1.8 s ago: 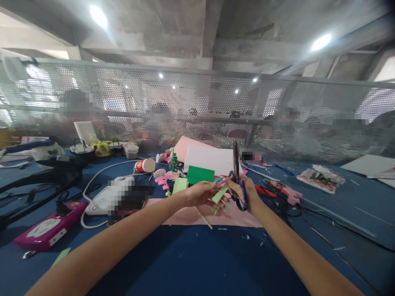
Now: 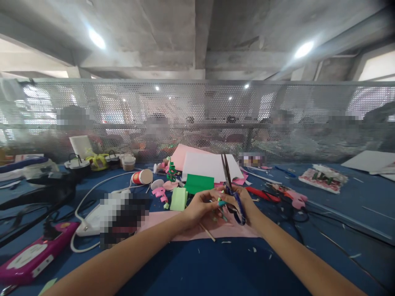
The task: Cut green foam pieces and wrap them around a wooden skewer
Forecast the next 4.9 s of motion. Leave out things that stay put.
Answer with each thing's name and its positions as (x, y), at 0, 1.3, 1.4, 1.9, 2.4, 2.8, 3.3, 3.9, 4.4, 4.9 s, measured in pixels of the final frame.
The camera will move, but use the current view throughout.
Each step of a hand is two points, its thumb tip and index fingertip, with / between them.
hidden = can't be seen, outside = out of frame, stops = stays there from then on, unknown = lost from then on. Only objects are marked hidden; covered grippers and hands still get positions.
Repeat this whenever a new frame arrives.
large scissors with blue handles: (230, 190) (233, 189) (234, 189) (232, 189) (234, 188) (241, 187) (238, 189) (238, 189) (236, 189) (242, 184)
light green foam strip: (220, 202) (217, 205) (218, 204) (219, 205) (221, 199) (219, 188) (212, 190) (214, 193) (211, 195) (214, 197)
left hand: (222, 203)/(220, 200) (221, 205)/(217, 203) (222, 204)/(218, 203) (224, 207)/(218, 202) (223, 205)/(216, 201) (215, 190)/(213, 191) (216, 194)/(215, 192) (221, 198)/(220, 197) (218, 197)/(219, 207) (217, 201)/(218, 209)
right hand: (218, 197)/(219, 191) (220, 190)/(224, 194) (220, 191)/(227, 194) (219, 195)/(225, 197) (222, 194)/(227, 195) (225, 184)/(229, 190) (222, 186)/(227, 192) (222, 187)/(228, 193) (220, 189)/(227, 196) (233, 192)/(240, 192)

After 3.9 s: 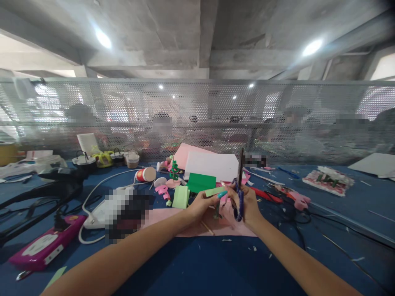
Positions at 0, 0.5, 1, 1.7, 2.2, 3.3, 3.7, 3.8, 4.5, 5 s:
large scissors with blue handles: (239, 188) (238, 189) (243, 184) (245, 198) (244, 199) stops
light green foam strip: (215, 192) (212, 194) (216, 196) (214, 200) stops
left hand: (222, 197)/(221, 196) (219, 196)/(220, 206) (218, 199)/(219, 208) (221, 203)/(219, 211) (222, 203)/(220, 211) (224, 206)/(221, 210) stops
right hand: (223, 187)/(230, 192) (222, 188)/(229, 195) (235, 191)/(241, 191) (248, 204)/(251, 202) (248, 203)/(252, 203) (249, 201)/(248, 198) (248, 202)/(248, 196) (248, 202)/(249, 198) stops

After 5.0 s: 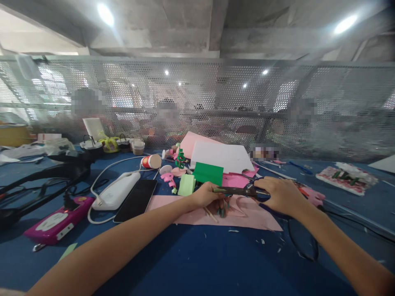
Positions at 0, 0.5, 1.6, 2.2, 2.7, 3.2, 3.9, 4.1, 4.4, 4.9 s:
large scissors with blue handles: (249, 191) hidden (249, 191) (248, 193) (247, 193) (248, 194) (249, 189) (254, 181) (262, 184) (246, 191)
left hand: (231, 197)/(227, 202) (232, 197)/(227, 202) (231, 197)/(224, 203) (232, 198)/(224, 203) (230, 198)/(224, 203) (231, 199)/(225, 204) (230, 196)/(225, 203) (229, 193)/(227, 201) (224, 190)/(222, 199) (224, 195)/(223, 203)

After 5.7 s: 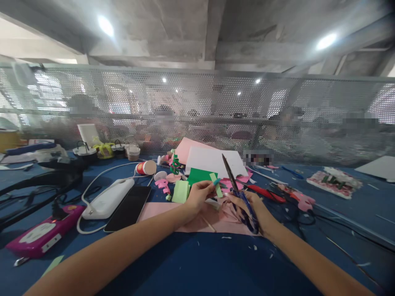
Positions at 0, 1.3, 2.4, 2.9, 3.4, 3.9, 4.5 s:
large scissors with blue handles: (238, 196) (243, 194) (237, 192) (244, 191) (253, 184) (241, 192) (246, 186)
light green foam strip: (216, 185) (217, 169) (210, 160) (207, 170) (211, 182) (220, 202) (218, 185)
left hand: (219, 184)/(217, 188) (219, 179)/(216, 166) (215, 172)/(209, 151) (212, 172)/(210, 162) (212, 187)/(217, 173) (222, 204)/(228, 183) (213, 184)/(213, 181)
right hand: (227, 196)/(228, 198) (234, 194)/(228, 196) (229, 197)/(233, 203) (244, 195)/(247, 199) (244, 182)/(244, 187) (230, 199)/(236, 199) (243, 188)/(239, 197)

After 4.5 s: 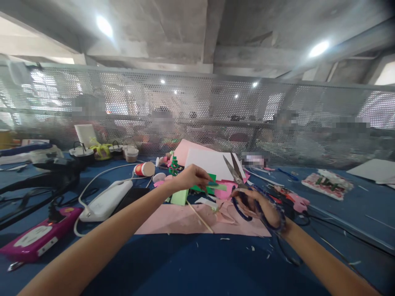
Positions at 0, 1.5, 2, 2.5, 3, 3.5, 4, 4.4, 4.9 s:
large scissors with blue handles: (244, 187) hidden (252, 186) (250, 189) (251, 188) (250, 188) (247, 189) (249, 189) (245, 193)
light green foam strip: (217, 187) (208, 180) (219, 183) (229, 189) (228, 190) (227, 190) (228, 191) (228, 193) (224, 201)
left hand: (212, 186)/(212, 183) (195, 173)/(205, 174) (213, 180)/(218, 180) (225, 188)/(227, 186) (221, 195)/(227, 187) (225, 192)/(226, 188) (221, 196)/(229, 188) (222, 194)/(224, 184) (218, 204)/(224, 198)

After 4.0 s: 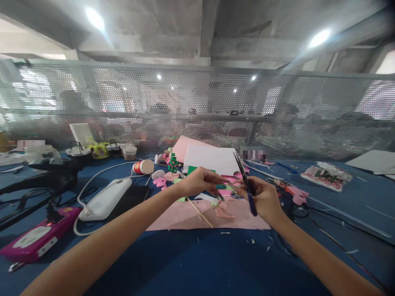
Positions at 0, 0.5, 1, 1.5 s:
light green foam strip: (227, 187) (227, 188) (223, 196) (221, 195)
left hand: (220, 191)/(227, 184) (221, 190)/(222, 180) (217, 199)/(222, 193) (215, 199)/(224, 192)

